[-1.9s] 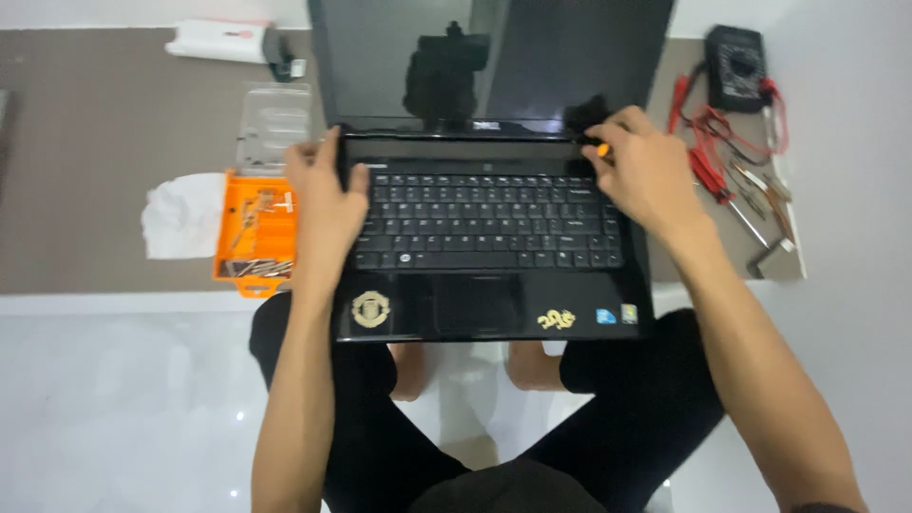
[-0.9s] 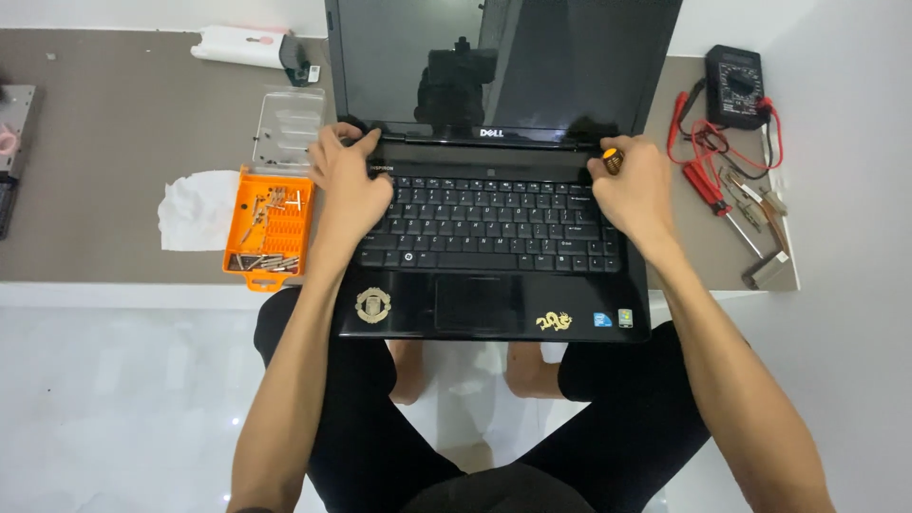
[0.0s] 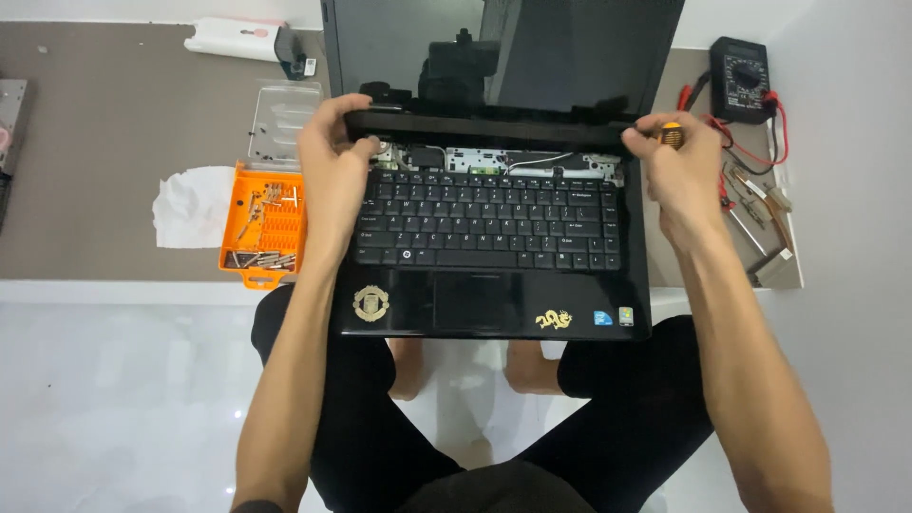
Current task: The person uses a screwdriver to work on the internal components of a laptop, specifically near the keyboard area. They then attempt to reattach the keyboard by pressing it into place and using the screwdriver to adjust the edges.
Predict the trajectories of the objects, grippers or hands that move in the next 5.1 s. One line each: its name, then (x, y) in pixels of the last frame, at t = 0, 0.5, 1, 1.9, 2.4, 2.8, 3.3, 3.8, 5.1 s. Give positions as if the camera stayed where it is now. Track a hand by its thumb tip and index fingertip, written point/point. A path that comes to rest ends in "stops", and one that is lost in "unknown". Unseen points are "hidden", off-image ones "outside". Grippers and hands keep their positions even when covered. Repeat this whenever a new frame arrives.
orange and black screwdriver: (671, 137) (908, 293) (796, 344) (752, 316) (619, 176) (575, 176) (593, 180) (686, 166) (706, 143)
long black plastic hinge cover strip: (496, 131) (736, 177) (721, 205) (672, 213) (688, 249) stops
left hand: (374, 144)/(371, 100) (376, 169)/(387, 132) (407, 183)/(419, 165) (412, 181)/(421, 163) (411, 184)/(422, 167) (404, 184)/(410, 165) (370, 175)/(371, 155) (358, 172)/(357, 145) (369, 169)/(372, 152)
right hand: (630, 134)/(637, 130) (876, 259)/(869, 262) (775, 309)/(773, 317) (720, 281)/(732, 286) (588, 168)/(589, 148) (559, 165)/(563, 142) (568, 171)/(567, 148) (650, 161)/(652, 165) (706, 117)/(691, 109)

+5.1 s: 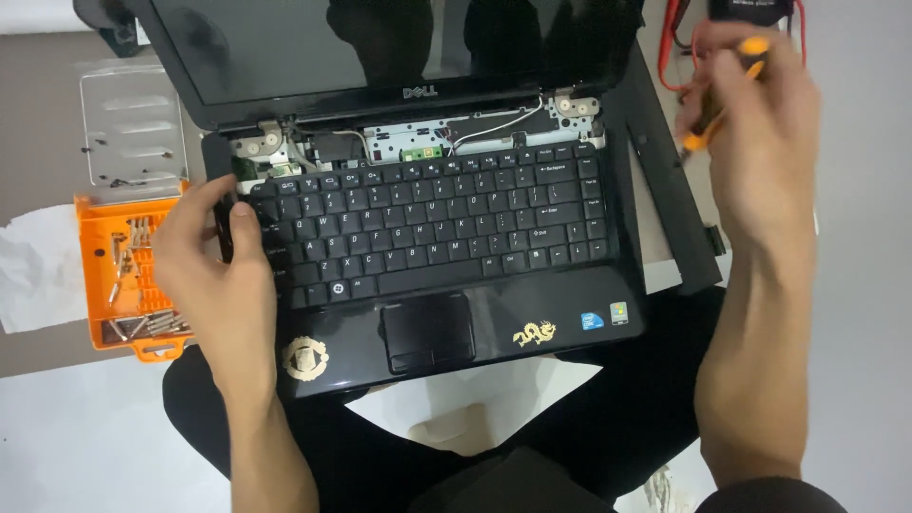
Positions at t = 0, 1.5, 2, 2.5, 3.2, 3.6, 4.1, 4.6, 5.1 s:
orange and black screwdriver: (720, 100) (553, 102) (553, 118) (561, 121) (553, 125) (559, 117) (567, 109) (565, 107) (558, 121)
left hand: (237, 210)/(236, 179) (246, 211)/(247, 185) (244, 216)/(241, 186) (297, 213)/(294, 173) (564, 170)/(561, 120) (563, 147)/(570, 109) (579, 142)/(572, 108) (571, 139)/(569, 111) (566, 150)/(580, 129)
right hand: (720, 61)/(696, 45) (524, 94)/(558, 78) (565, 134)/(540, 93) (567, 104)/(573, 43) (537, 130)/(538, 98) (562, 101)/(555, 83) (554, 101)/(568, 102) (550, 108)/(559, 86) (566, 109)/(558, 104)

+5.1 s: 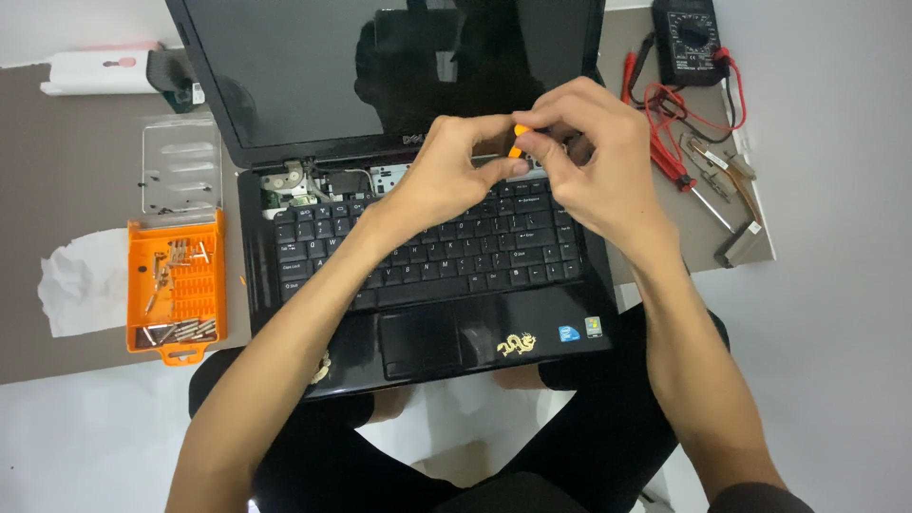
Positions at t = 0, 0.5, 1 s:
left hand: (528, 166)/(538, 149) (524, 163)/(530, 151) (523, 162)/(533, 119)
right hand: (522, 132)/(515, 128) (526, 134)/(514, 124) (531, 127)/(524, 104)

